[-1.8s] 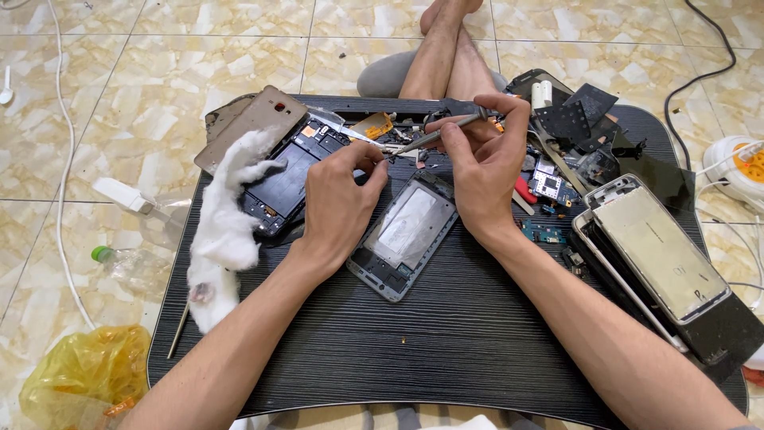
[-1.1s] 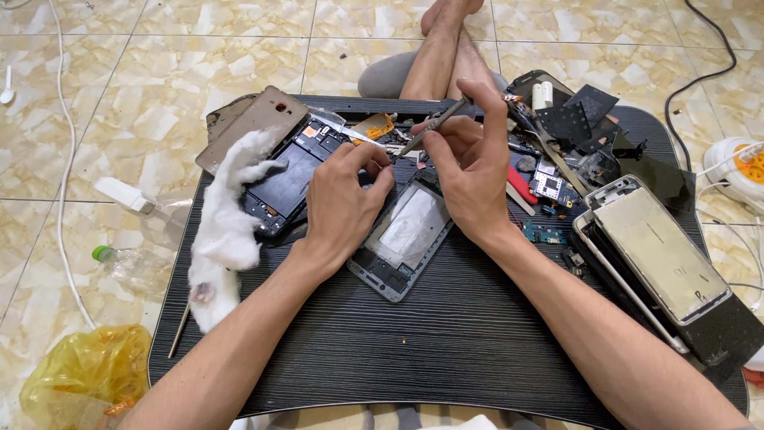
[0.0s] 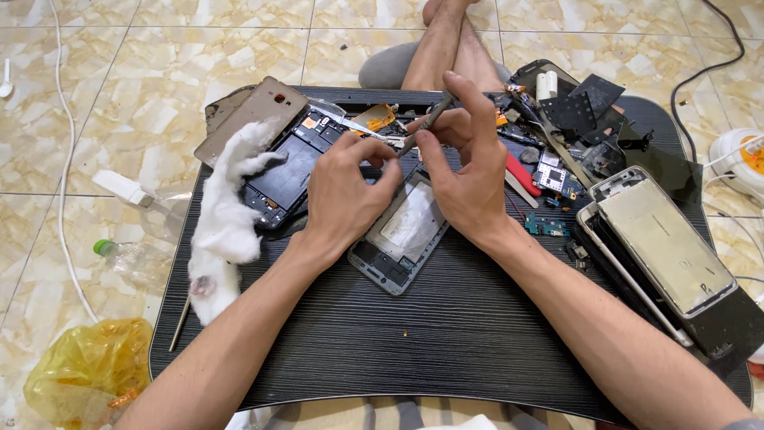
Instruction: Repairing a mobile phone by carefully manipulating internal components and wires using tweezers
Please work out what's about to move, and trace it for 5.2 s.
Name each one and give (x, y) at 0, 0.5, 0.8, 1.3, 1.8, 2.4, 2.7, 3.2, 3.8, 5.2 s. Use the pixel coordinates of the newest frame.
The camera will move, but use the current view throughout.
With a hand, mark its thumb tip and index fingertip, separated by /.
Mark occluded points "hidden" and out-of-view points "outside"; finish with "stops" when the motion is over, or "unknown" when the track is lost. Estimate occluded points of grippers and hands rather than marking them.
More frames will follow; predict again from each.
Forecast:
gray precision screwdriver: (425, 124) (435, 138) (422, 146) (406, 150) (404, 151) (412, 153) (407, 152) stops
left hand: (394, 161)/(397, 161) (381, 154)/(386, 149) (386, 163)/(389, 158) (391, 162)/(391, 158) (393, 158)/(388, 163) (391, 166)/(390, 160) stops
right hand: (419, 132)/(446, 78) (426, 146)/(456, 90) (412, 161)/(435, 105) (402, 163)/(409, 112) (406, 165)/(410, 112) (390, 166)/(416, 118) (396, 166)/(409, 115) (389, 166)/(405, 120) (391, 166)/(402, 109) (387, 165)/(397, 110)

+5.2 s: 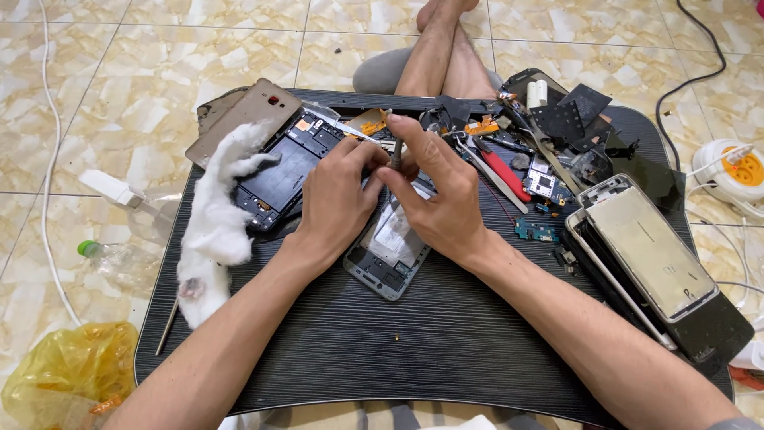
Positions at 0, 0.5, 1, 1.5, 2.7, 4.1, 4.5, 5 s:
gray precision screwdriver: (396, 155) (396, 154) (399, 151) (396, 152) (418, 131) (412, 135) (415, 132) (428, 128)
left hand: (384, 170)/(389, 166) (384, 170)/(387, 164) (387, 169)/(388, 166) (384, 170)/(387, 165) (379, 168)/(373, 164) (362, 166)/(361, 153) (366, 163)/(363, 147) (379, 158)/(372, 154)
right hand: (383, 168)/(394, 112) (385, 168)/(392, 112) (399, 168)/(401, 109) (387, 168)/(391, 116) (415, 135)/(444, 108) (411, 139)/(436, 109) (413, 135)/(443, 106) (431, 126)/(468, 99)

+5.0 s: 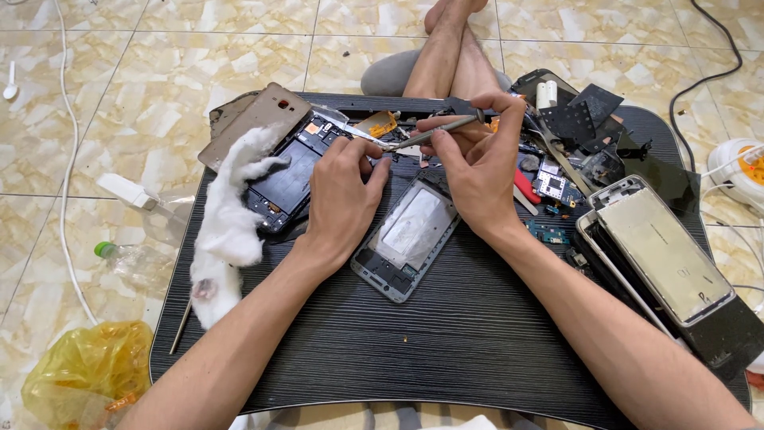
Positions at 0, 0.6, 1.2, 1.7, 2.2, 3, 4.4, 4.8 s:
left hand: (386, 161)/(379, 158) (382, 158)/(380, 158) (381, 157)/(380, 159) (381, 163)/(379, 166) (381, 164)/(378, 165) (394, 165)/(387, 158) (400, 174)/(395, 179) (401, 175)/(394, 178)
right hand: (438, 129)/(474, 102) (439, 131)/(474, 102) (438, 131)/(474, 103) (437, 130)/(473, 100) (438, 130)/(471, 100) (432, 134)/(473, 84) (429, 152)/(458, 94) (424, 157)/(442, 97)

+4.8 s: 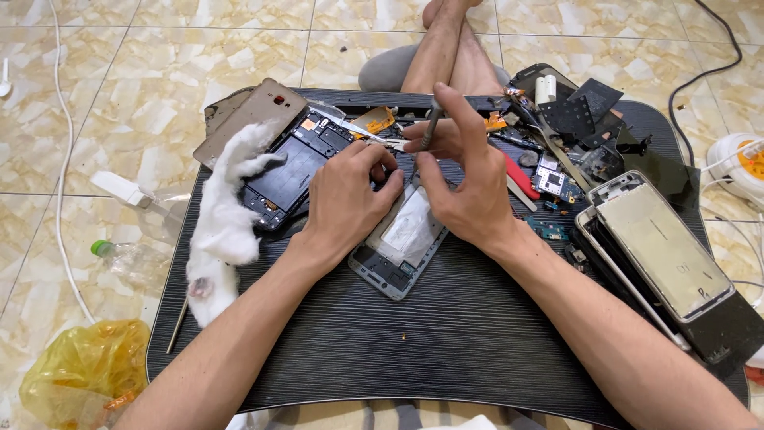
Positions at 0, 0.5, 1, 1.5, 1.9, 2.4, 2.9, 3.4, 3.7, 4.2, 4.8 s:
left hand: (399, 171)/(392, 174) (399, 171)/(392, 174) (398, 171)/(391, 174) (399, 171)/(392, 173) (399, 170)/(392, 172) (398, 170)/(393, 172) (399, 172)/(392, 174) (397, 171)/(392, 173) (400, 173)/(391, 174) (421, 196)/(397, 186) (432, 203)/(390, 198)
right hand: (422, 153)/(440, 91) (419, 147)/(443, 90) (421, 146)/(442, 89) (414, 150)/(429, 100) (412, 153)/(422, 100) (417, 150)/(428, 95) (415, 155)/(430, 91) (417, 151)/(426, 94) (406, 150)/(423, 96) (411, 152)/(428, 90) (413, 153)/(423, 91)

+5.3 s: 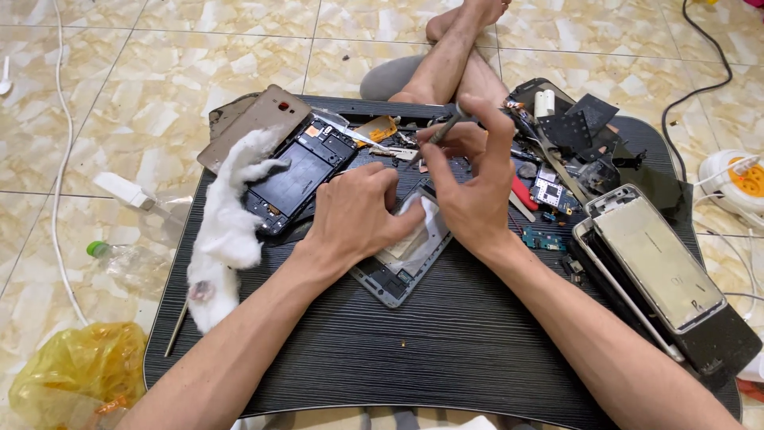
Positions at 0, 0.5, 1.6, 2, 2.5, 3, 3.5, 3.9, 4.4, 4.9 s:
gray precision screwdriver: (436, 137) (414, 144) (440, 142) stops
left hand: (422, 204)/(389, 206) (379, 184)/(362, 168) (389, 165)/(382, 164) (389, 166)/(387, 166) (397, 163)/(389, 169) (390, 162)/(391, 166) stops
right hand: (425, 144)/(470, 93) (425, 141)/(451, 125) (454, 133)/(490, 115) (456, 131)/(492, 114) stops

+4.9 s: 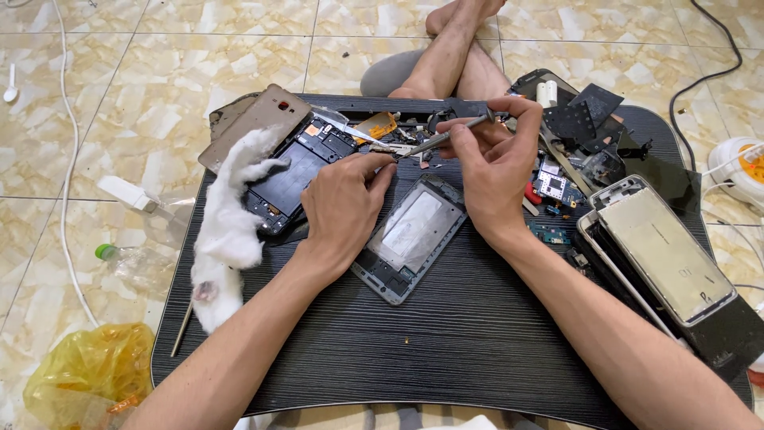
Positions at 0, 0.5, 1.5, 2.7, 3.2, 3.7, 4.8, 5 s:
left hand: (389, 163)/(395, 160) (392, 166)/(400, 164) (400, 173)/(401, 172) (426, 193)/(410, 182) (426, 193)/(410, 182) (428, 195)/(410, 182) (436, 199)/(420, 172) (436, 200)/(420, 172)
right hand: (456, 124)/(491, 102) (437, 134)/(476, 88) (431, 142)/(463, 93) (456, 129)/(485, 81) (452, 130)/(477, 83) (445, 139)/(458, 87) (441, 135)/(459, 80) (431, 131)/(467, 87)

